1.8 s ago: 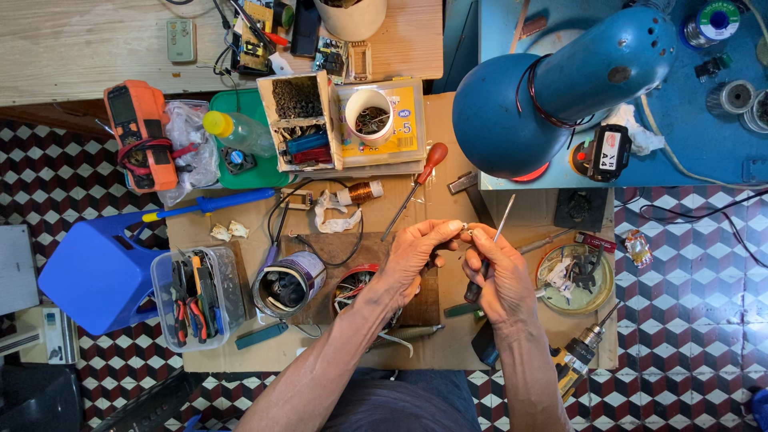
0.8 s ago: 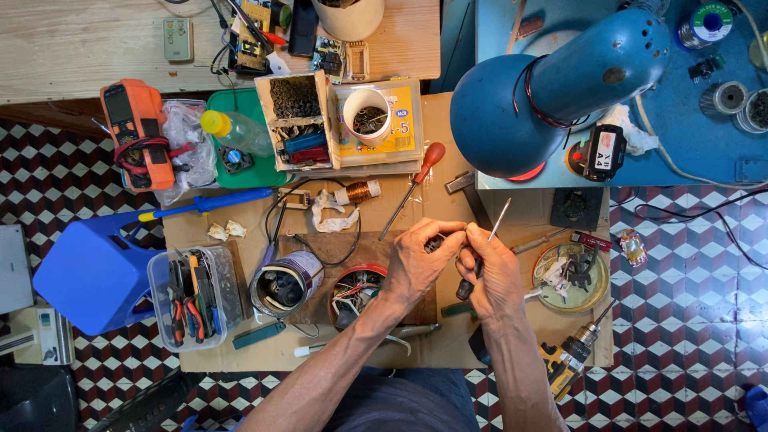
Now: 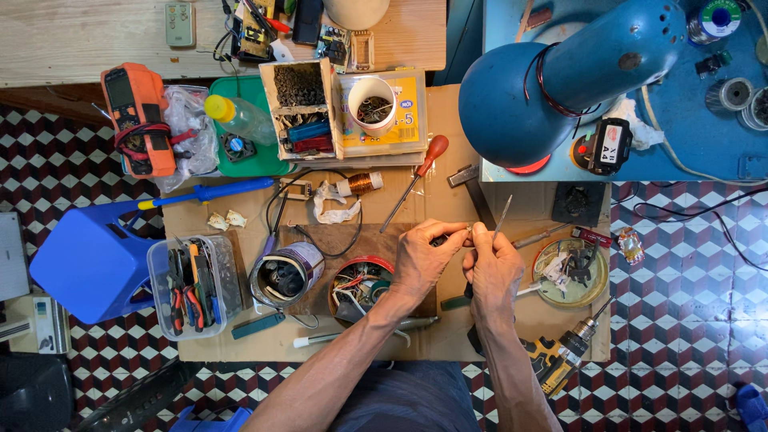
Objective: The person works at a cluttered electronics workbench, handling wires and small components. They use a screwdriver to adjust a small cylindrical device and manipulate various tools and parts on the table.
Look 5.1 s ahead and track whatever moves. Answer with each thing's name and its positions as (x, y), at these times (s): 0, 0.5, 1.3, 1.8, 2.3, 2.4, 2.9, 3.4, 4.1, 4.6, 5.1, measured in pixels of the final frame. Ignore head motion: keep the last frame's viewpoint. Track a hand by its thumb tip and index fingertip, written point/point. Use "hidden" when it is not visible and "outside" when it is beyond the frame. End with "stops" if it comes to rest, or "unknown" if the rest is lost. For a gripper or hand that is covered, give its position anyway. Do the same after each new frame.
thin screwdriver with dark handle: (490, 246) (492, 245) (493, 245) (489, 246) (486, 250) (478, 252) (430, 264) (436, 264) (445, 276) (486, 261) (516, 237)
small black cylindrical device: (439, 241) (436, 249) (437, 250) (439, 249) (437, 249) (430, 246) hidden hidden (390, 258) (450, 233) (473, 206)
left hand: (462, 235)/(461, 226) (457, 232)/(463, 232) (464, 239)/(465, 226) (464, 239)/(467, 227) (465, 240)/(468, 237) (457, 240)/(460, 238) (392, 249)/(388, 243) (403, 250)/(403, 241) (388, 241)/(405, 220) (444, 223)/(460, 191) (481, 218)/(487, 189)
right hand: (480, 226)/(467, 241) (474, 233)/(473, 228) (480, 230)/(475, 230) (483, 229)/(472, 237) (483, 228)/(473, 252) (473, 227)/(466, 252) (416, 258)/(418, 250) (417, 249)/(414, 257) (429, 261)/(424, 270) (456, 259)/(462, 239) (491, 226)/(490, 203)

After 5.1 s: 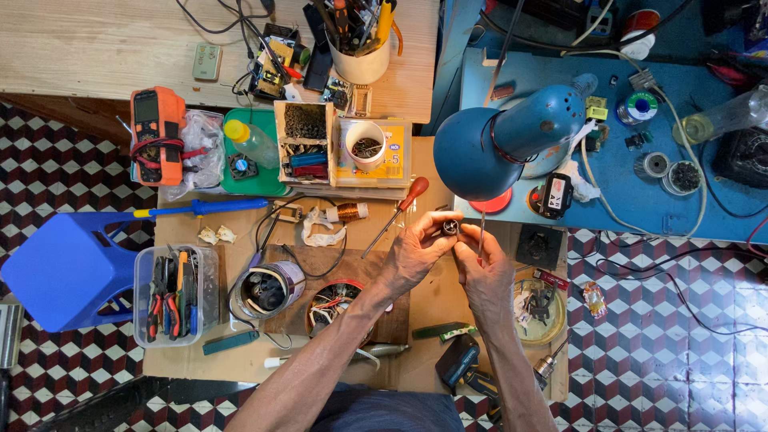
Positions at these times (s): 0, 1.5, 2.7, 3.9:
thin screwdriver with dark handle: (480, 256) (464, 264) (483, 256) (482, 264)
small black cylindrical device: (448, 228) (449, 222) (451, 233) (446, 246)
left hand: (453, 238)/(460, 216) (455, 230)/(454, 213) (457, 239)/(451, 225) (455, 252)/(450, 239)
right hand: (460, 244)/(461, 227) (465, 248)/(464, 221) (471, 237)/(466, 230) (465, 245)/(459, 253)

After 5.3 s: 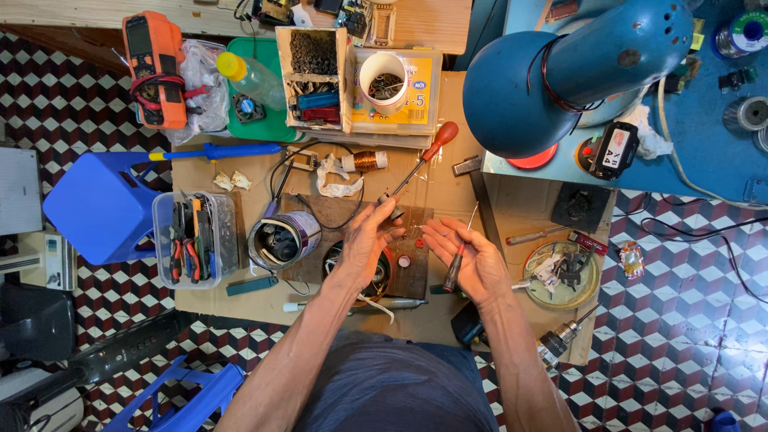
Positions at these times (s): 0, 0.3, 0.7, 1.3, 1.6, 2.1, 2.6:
thin screwdriver with dark handle: (461, 248) (472, 243) (491, 242) (491, 238) (486, 242) (474, 253) (475, 259)
small black cylindrical device: (389, 208) (405, 214) (434, 204) (437, 199) (434, 205) (431, 210) (429, 212)
left hand: (387, 203)/(394, 204) (397, 201)/(406, 199) (421, 193)/(429, 194) (424, 189)/(436, 197) (423, 193)/(435, 203) (423, 199)/(434, 207) (421, 203)/(430, 210)
right hand: (464, 228)/(443, 219) (468, 229)/(459, 215) (495, 221)/(480, 202) (495, 217)/(478, 200) (487, 223)/(473, 209) (467, 237)/(455, 228) (464, 238)/(454, 231)

